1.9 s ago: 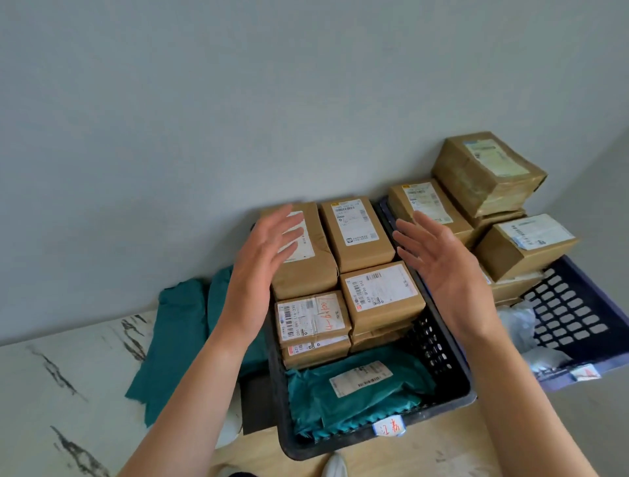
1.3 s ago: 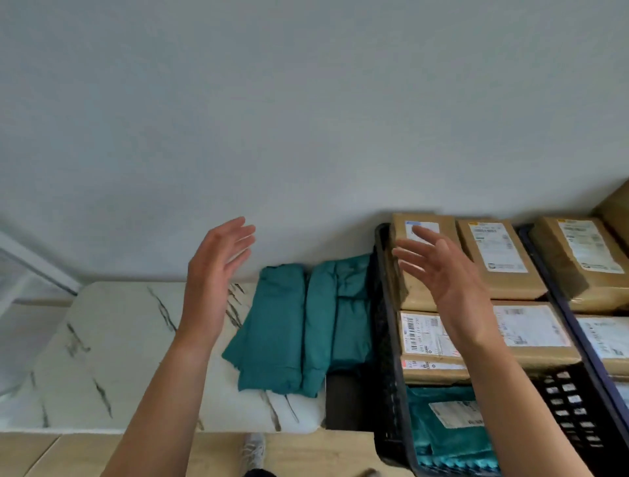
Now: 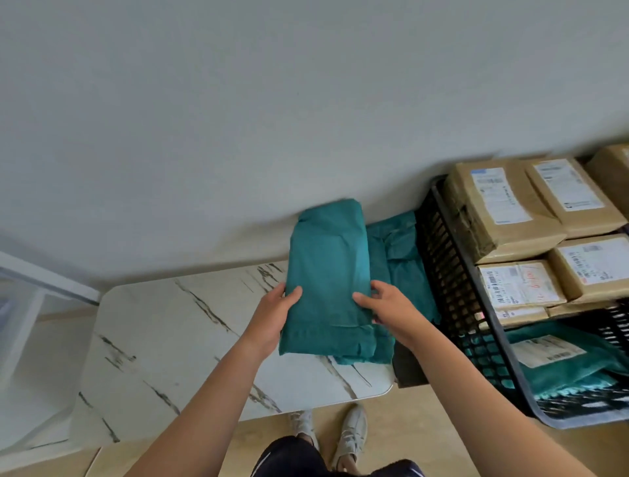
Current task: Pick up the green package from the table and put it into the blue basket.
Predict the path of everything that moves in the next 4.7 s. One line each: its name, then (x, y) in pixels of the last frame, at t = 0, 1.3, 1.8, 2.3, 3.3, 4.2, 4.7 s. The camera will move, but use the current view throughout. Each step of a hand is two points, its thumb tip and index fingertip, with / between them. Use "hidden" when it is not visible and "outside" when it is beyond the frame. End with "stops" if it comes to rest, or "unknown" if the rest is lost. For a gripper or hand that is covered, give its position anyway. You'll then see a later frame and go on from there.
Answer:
large green package with white label: (329, 280) hidden hidden hidden hidden hidden outside

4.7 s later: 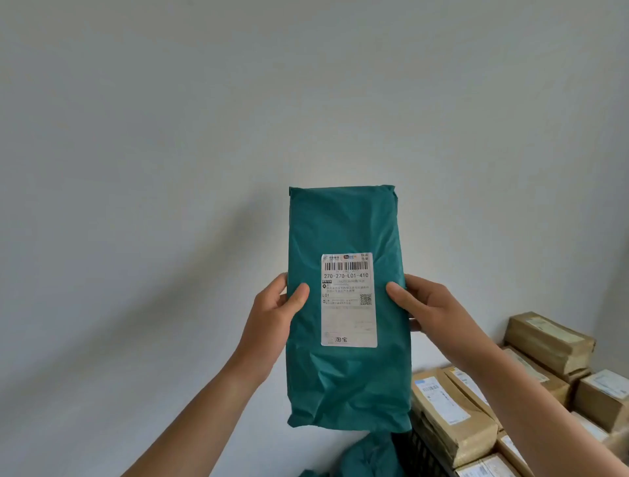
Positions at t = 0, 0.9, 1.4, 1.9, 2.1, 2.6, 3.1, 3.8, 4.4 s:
large green package with white label: (348, 307) outside outside outside outside outside outside outside outside
left hand: (305, 286)/(318, 280) outside/(608, 412) outside outside outside outside outside outside (586, 447)/(567, 436)
right hand: (391, 283)/(372, 288) outside outside outside outside outside outside outside outside

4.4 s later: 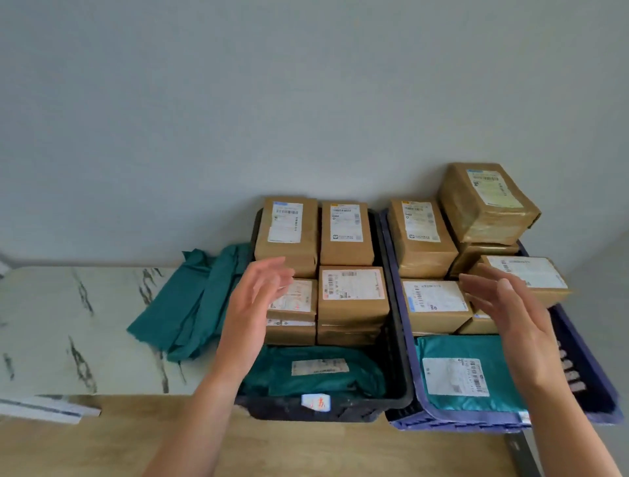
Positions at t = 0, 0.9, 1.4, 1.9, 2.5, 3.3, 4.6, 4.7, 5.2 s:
crinkled green package with yellow-logo label: (172, 303) (172, 303) (172, 303) (169, 306) (169, 242) (133, 64) (118, 41) (115, 46) (90, 40)
left hand: (277, 273)/(289, 263) (71, 258)/(89, 254) (112, 294)/(116, 293) (119, 314)/(119, 322) (92, 229)/(107, 227) outside outside outside outside
right hand: (503, 280)/(476, 265) (158, 237)/(146, 235) (168, 304)/(167, 307) (151, 330)/(150, 333) (142, 235)/(141, 237) (21, 32)/(37, 44) outside outside outside

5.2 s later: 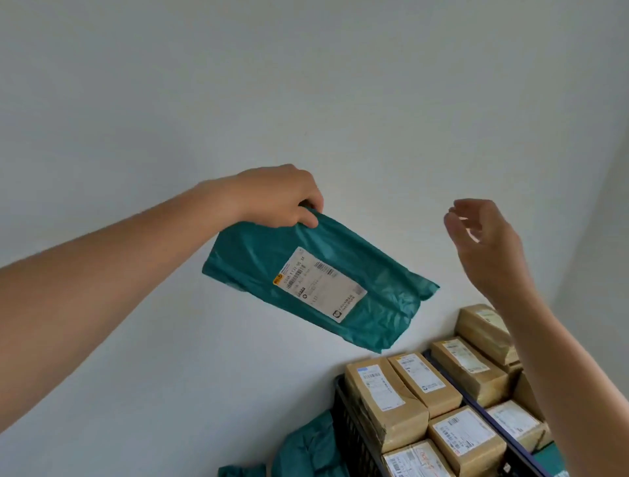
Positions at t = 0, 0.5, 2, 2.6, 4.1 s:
crinkled green package with yellow-logo label: (319, 278) (383, 220) (412, 181) (333, 294) outside
left hand: (316, 220)/(311, 226) (337, 145)/(323, 105) (315, 235)/(337, 227) (287, 280)/(303, 270) outside
right hand: (447, 215)/(450, 205) (417, 220)/(408, 212) (456, 242)/(422, 221) (364, 287)/(352, 276) outside

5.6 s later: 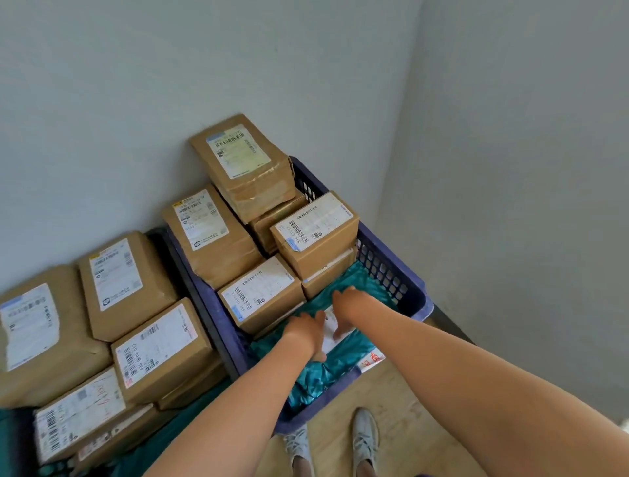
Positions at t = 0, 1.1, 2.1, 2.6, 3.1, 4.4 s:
crinkled green package with yellow-logo label: (329, 339) (326, 315) (326, 315) (326, 315) (326, 315) hidden
left hand: (324, 353)/(318, 309) (183, 339)/(204, 313) outside outside outside outside
right hand: (333, 340)/(337, 288) (349, 248)/(321, 247) outside outside outside outside

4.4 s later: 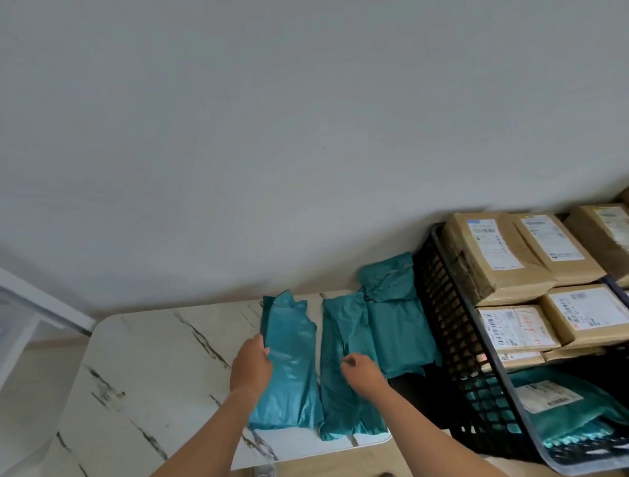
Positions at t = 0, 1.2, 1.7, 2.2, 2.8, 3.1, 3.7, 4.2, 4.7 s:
flat green package with yellow-logo label: (288, 364) (522, 37) hidden outside outside outside outside hidden hidden
left hand: (262, 348)/(264, 356) outside unknown
right hand: (344, 364)/(342, 365) outside unknown

